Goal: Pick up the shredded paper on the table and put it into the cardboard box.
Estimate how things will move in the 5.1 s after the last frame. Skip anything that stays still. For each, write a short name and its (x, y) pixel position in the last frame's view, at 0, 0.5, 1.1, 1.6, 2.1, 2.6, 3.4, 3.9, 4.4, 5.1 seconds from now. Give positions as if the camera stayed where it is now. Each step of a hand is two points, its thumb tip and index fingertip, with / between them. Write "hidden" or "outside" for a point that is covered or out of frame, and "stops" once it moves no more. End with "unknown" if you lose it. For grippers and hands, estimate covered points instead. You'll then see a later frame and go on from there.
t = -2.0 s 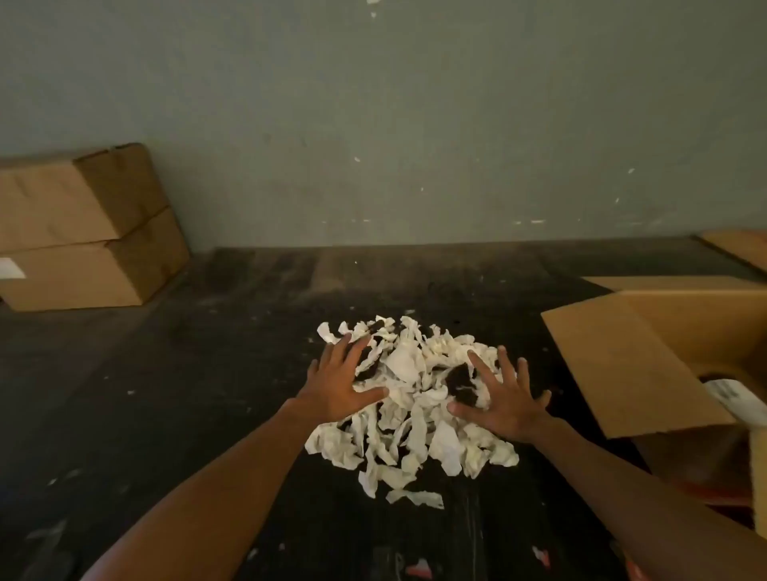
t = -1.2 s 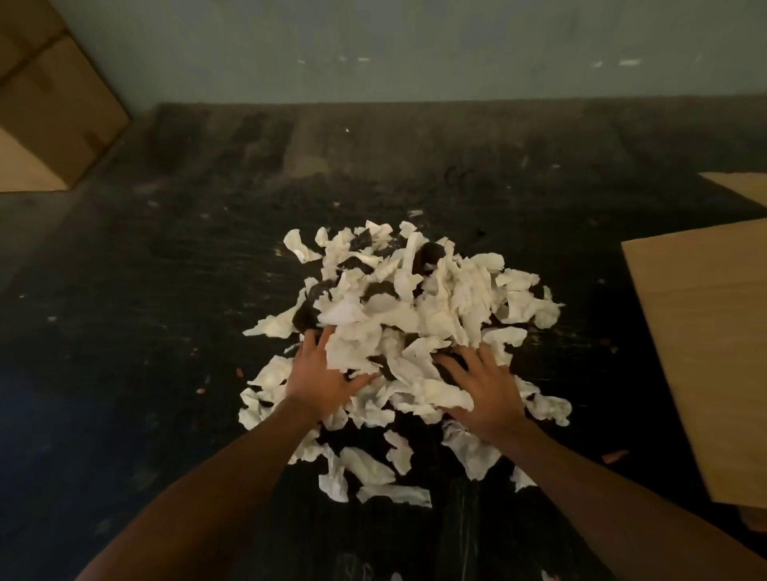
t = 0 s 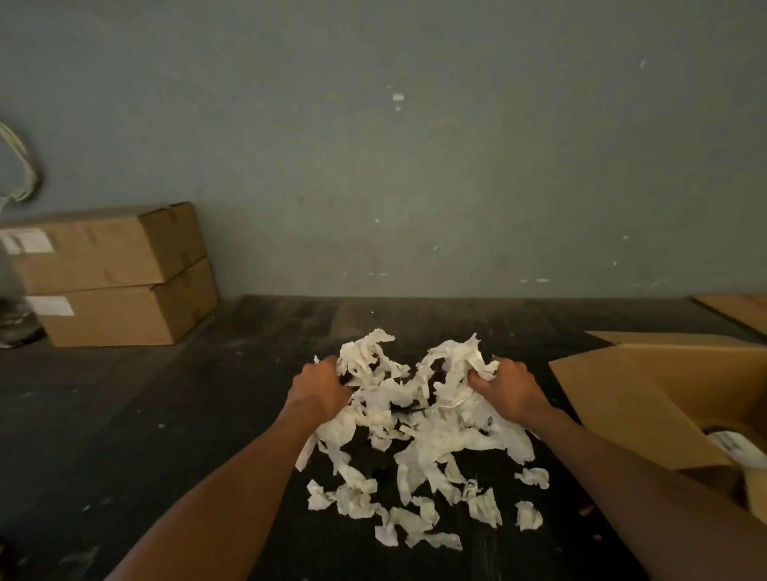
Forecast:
bunch of shredded paper: (419, 383) (524, 364) (687, 354) (721, 376) (753, 446) (719, 445) (713, 455) (718, 445) (708, 448) (706, 454)
left hand: (354, 388)/(343, 371) (417, 372)/(402, 370) (584, 351)/(564, 345) (722, 364)/(694, 356) outside/(685, 396) (721, 463)/(682, 454) (692, 429)/(654, 417) (742, 479)/(709, 480) (717, 436)/(692, 443) (693, 403)/(675, 399)
right hand: (466, 373)/(481, 391) (547, 360)/(572, 382) (719, 351)/(738, 366) (762, 375)/outside outside/(762, 386) outside/(766, 435) outside/(748, 425) outside outside/(748, 437) (751, 412)/(740, 408)

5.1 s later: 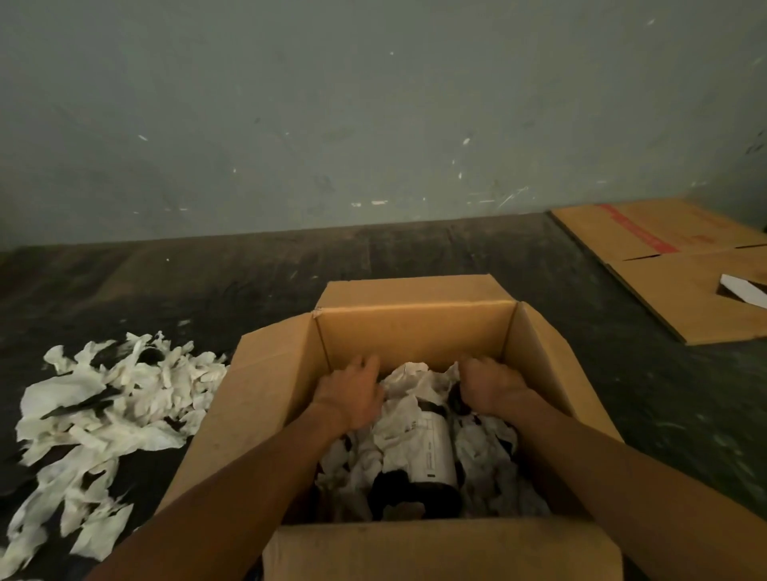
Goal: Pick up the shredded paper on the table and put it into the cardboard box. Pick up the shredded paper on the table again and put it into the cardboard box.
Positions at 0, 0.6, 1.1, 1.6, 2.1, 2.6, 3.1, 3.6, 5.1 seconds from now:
bunch of shredded paper: (120, 398) (120, 398) (120, 398) (120, 398) (120, 398) (120, 398) (102, 418) (148, 421) (64, 363)
left hand: (386, 382)/(376, 375) (390, 445)/(382, 447) (363, 404)/(376, 400) (46, 513)/(59, 465) outside outside outside (58, 455)/(99, 393) outside
right hand: (461, 383)/(461, 375) (496, 470)/(464, 447) (436, 403)/(432, 388) (111, 508)/(124, 442) outside/(111, 573) (60, 540)/(118, 460) (58, 417)/(113, 363) (96, 446)/(133, 387) (37, 357)/(87, 338)

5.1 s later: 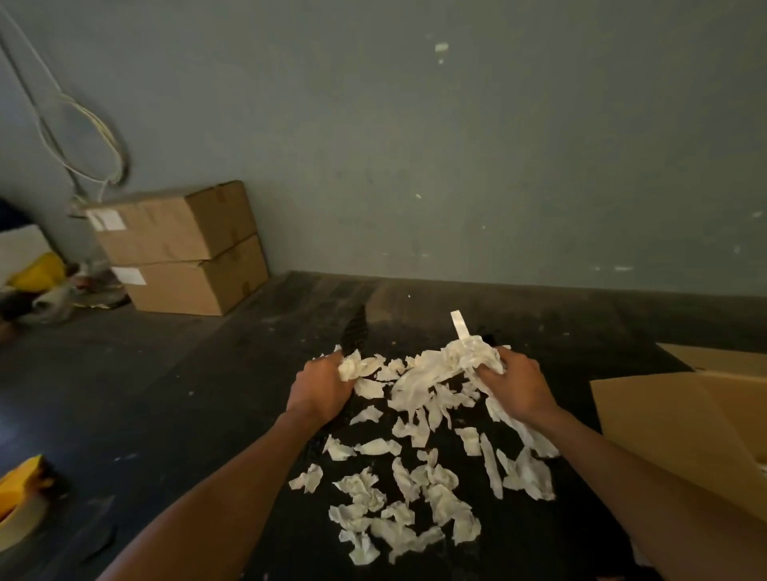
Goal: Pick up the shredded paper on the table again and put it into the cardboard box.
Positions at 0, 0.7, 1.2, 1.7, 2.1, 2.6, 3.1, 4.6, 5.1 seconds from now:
bunch of shredded paper: (431, 371) (580, 382) outside outside outside outside outside outside outside
left hand: (353, 371)/(343, 350) (396, 437)/(379, 395) (713, 398)/(676, 379) outside outside outside outside outside (669, 532)/(614, 456)
right hand: (471, 364)/(483, 355) (671, 392)/(672, 396) outside outside outside outside outside outside (734, 525)/(708, 454)

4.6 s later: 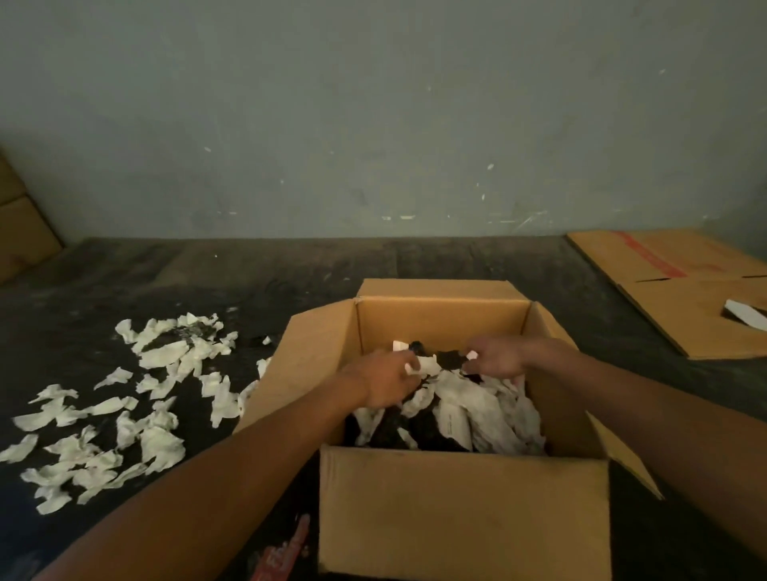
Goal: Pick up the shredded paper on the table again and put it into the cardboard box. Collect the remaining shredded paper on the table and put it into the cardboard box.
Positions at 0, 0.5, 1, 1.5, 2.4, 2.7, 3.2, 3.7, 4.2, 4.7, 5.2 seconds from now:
bunch of shredded paper: (144, 407) (144, 407) (144, 407) (144, 407) (173, 395) (154, 391) (174, 394) (185, 387) (193, 405) (158, 417) (169, 424)
left hand: (419, 376)/(418, 367) (189, 422)/(175, 373) outside/(19, 556) (92, 495)/(40, 451) (71, 400)/(56, 387) (81, 378)/(87, 362) (119, 338)/(111, 326) (155, 335)/(168, 331) (165, 323)/(175, 316) (123, 354)/(146, 354) (97, 456)/(136, 405)
right hand: (463, 363)/(463, 354) (247, 408)/(259, 359) (182, 576)/(225, 509) (171, 459)/(222, 399) (234, 370)/(254, 362) (188, 375)/(187, 376) (254, 309)/(278, 302) (203, 318)/(201, 328) (177, 322)/(196, 319) (143, 349)/(140, 354) (108, 459)/(143, 408)

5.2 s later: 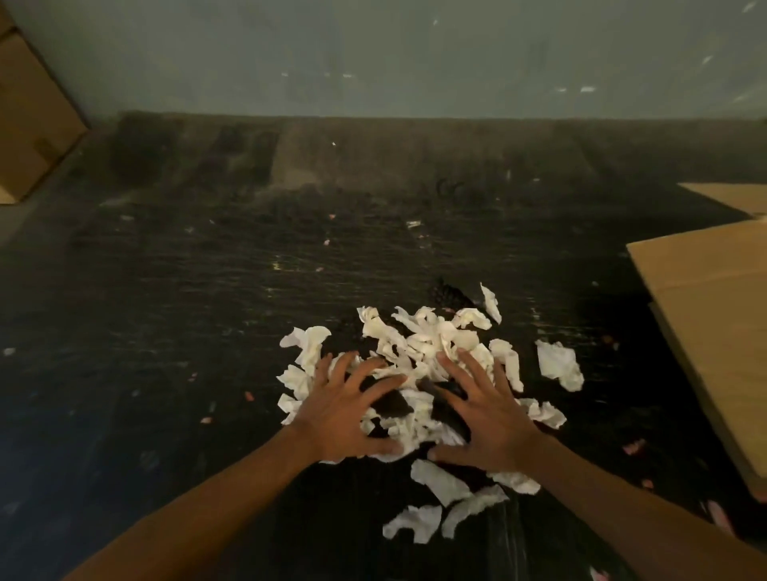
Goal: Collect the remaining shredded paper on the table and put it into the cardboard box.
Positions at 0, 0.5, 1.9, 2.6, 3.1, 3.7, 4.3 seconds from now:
bunch of shredded paper: (413, 383) (404, 361) (552, 304) outside outside outside (735, 350)
left hand: (400, 446)/(402, 371) (396, 374)/(366, 406) (629, 343)/(565, 394) outside outside outside outside
right hand: (427, 452)/(419, 375) (440, 389)/(455, 376) outside outside outside outside outside

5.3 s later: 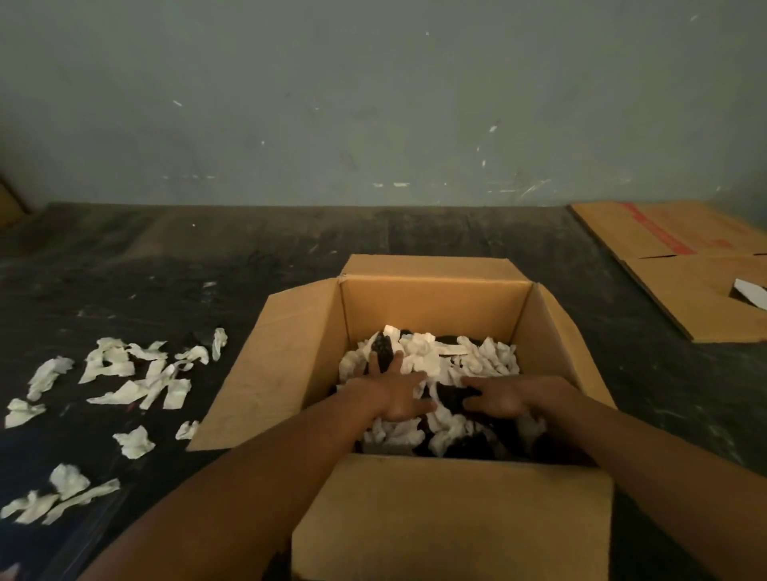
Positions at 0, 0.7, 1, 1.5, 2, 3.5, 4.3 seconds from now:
bunch of shredded paper: (434, 389) (444, 360) (444, 360) (444, 360) hidden hidden hidden
bunch of shredded paper: (132, 386) (132, 386) (132, 386) (132, 386) (125, 391) (111, 419) (121, 431)
left hand: (434, 404)/(424, 369) (118, 414)/(113, 358) outside outside (74, 447)/(62, 407) (28, 465)/(87, 383) (79, 416)/(95, 400)
right hand: (462, 401)/(462, 375) (193, 411)/(212, 355) (36, 504)/(54, 431) (157, 511)/(202, 444) (87, 442)/(119, 392) (94, 458)/(116, 388) (101, 422)/(130, 414)

